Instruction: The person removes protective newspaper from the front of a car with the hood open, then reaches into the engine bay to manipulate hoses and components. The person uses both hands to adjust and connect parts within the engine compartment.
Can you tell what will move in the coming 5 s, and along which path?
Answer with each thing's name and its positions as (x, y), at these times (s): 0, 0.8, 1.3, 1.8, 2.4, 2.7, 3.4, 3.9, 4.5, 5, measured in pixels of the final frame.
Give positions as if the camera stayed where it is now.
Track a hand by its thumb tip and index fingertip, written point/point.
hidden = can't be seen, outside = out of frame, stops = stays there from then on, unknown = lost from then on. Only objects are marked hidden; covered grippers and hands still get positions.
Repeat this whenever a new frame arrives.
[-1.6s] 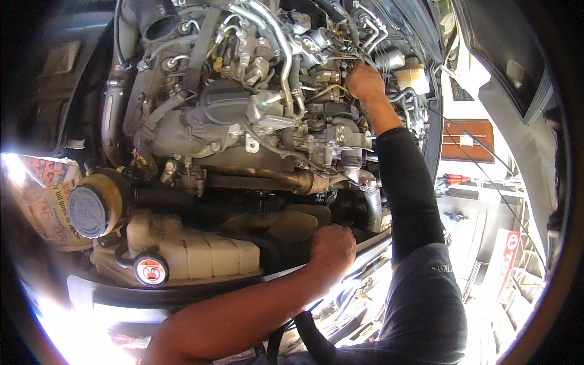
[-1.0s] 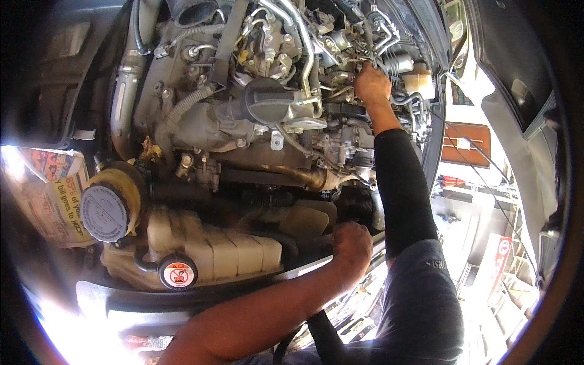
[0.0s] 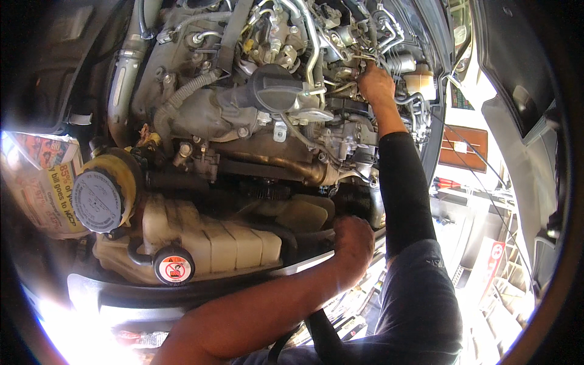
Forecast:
black wiring harness: (378, 61) (378, 61) (375, 59) (378, 67) (374, 73) (370, 77) (377, 70) (377, 69) stops
left hand: (360, 240)/(354, 240) (358, 246)/(357, 244) (360, 245)/(357, 241) (356, 249)/(353, 246) (345, 245)/(339, 241) (340, 246)/(334, 239) (341, 254)/(333, 243) (339, 252)/(333, 243) (345, 255)/(333, 243) (347, 254)/(335, 244)
right hand: (366, 74)/(370, 69) (368, 74)/(371, 69) (368, 70)/(371, 67) (380, 73)/(386, 72) (368, 58)/(367, 71) (370, 72)/(368, 77) (372, 79)/(373, 71) (368, 77)/(371, 71) stops

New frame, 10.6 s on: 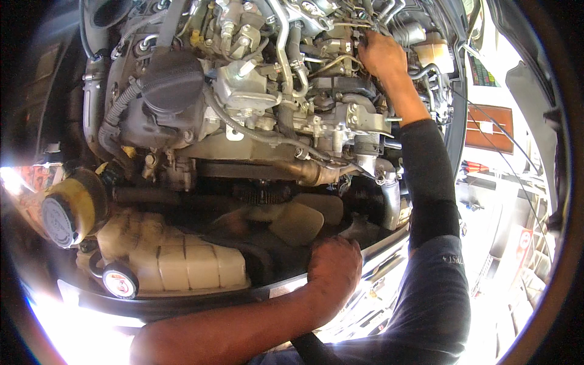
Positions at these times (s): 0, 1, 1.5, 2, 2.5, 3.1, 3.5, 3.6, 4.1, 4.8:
black wiring harness: (373, 31) (373, 30) (373, 31) (373, 30) (373, 29) (378, 48) (370, 45) (369, 43) (369, 44) (368, 49)
left hand: (348, 261)/(341, 254) (346, 265)/(342, 254) (346, 264)/(341, 254) (347, 263)/(343, 254) (349, 265)/(343, 256) (344, 266)/(339, 254) (387, 215)/(385, 194) (391, 154)/(388, 132) (364, 57)/(360, 27) (361, 68)/(359, 30)
right hand: (362, 44)/(367, 37) (361, 44)/(369, 38) (360, 43)/(368, 37) (363, 44)/(371, 38) (361, 41)/(368, 36) (383, 39)/(393, 38) (379, 40)/(385, 41) (378, 37)/(382, 38) (377, 37)/(380, 36) (373, 47)/(374, 46)

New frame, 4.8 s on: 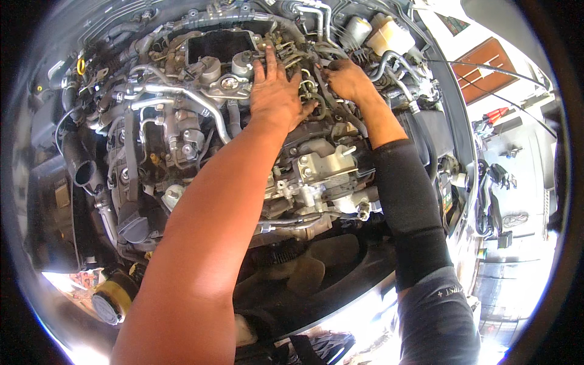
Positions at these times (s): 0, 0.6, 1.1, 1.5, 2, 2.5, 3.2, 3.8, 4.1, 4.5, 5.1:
right hand: (321, 73)/(325, 69) (312, 77)/(320, 88) (311, 79)/(316, 88) (314, 80)/(315, 86) (320, 82)/(320, 82) (317, 78)/(320, 83) stops

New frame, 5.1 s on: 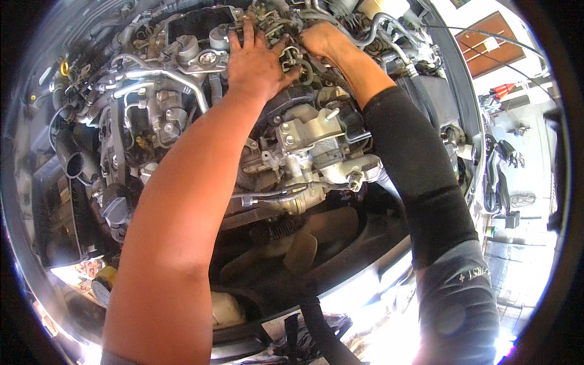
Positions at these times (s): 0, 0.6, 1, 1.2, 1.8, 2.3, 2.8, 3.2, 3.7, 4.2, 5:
black wiring harness: (304, 49) (305, 47) (302, 43) (299, 48) (302, 33) (294, 32) (286, 32) (286, 36) (289, 37) (286, 38) (280, 38)
left hand: (297, 70)/(284, 35) (297, 69)/(286, 33) (294, 65)/(273, 28) (300, 51)/(286, 29) (266, 41)/(254, 34) (271, 42)/(262, 39) (273, 44)/(265, 40) (273, 47)/(263, 41) (276, 48)/(263, 46) (280, 50)/(265, 45) (281, 49)/(265, 47)
right hand: (303, 43)/(309, 47) (307, 39)/(307, 43) (303, 35)/(305, 37) (288, 35)/(287, 34) (320, 27)/(319, 24) (306, 32)/(303, 29) (290, 24)/(294, 23) (273, 26)/(285, 29) (267, 28)/(284, 35) (270, 30)/(280, 26) (264, 24)/(266, 20)

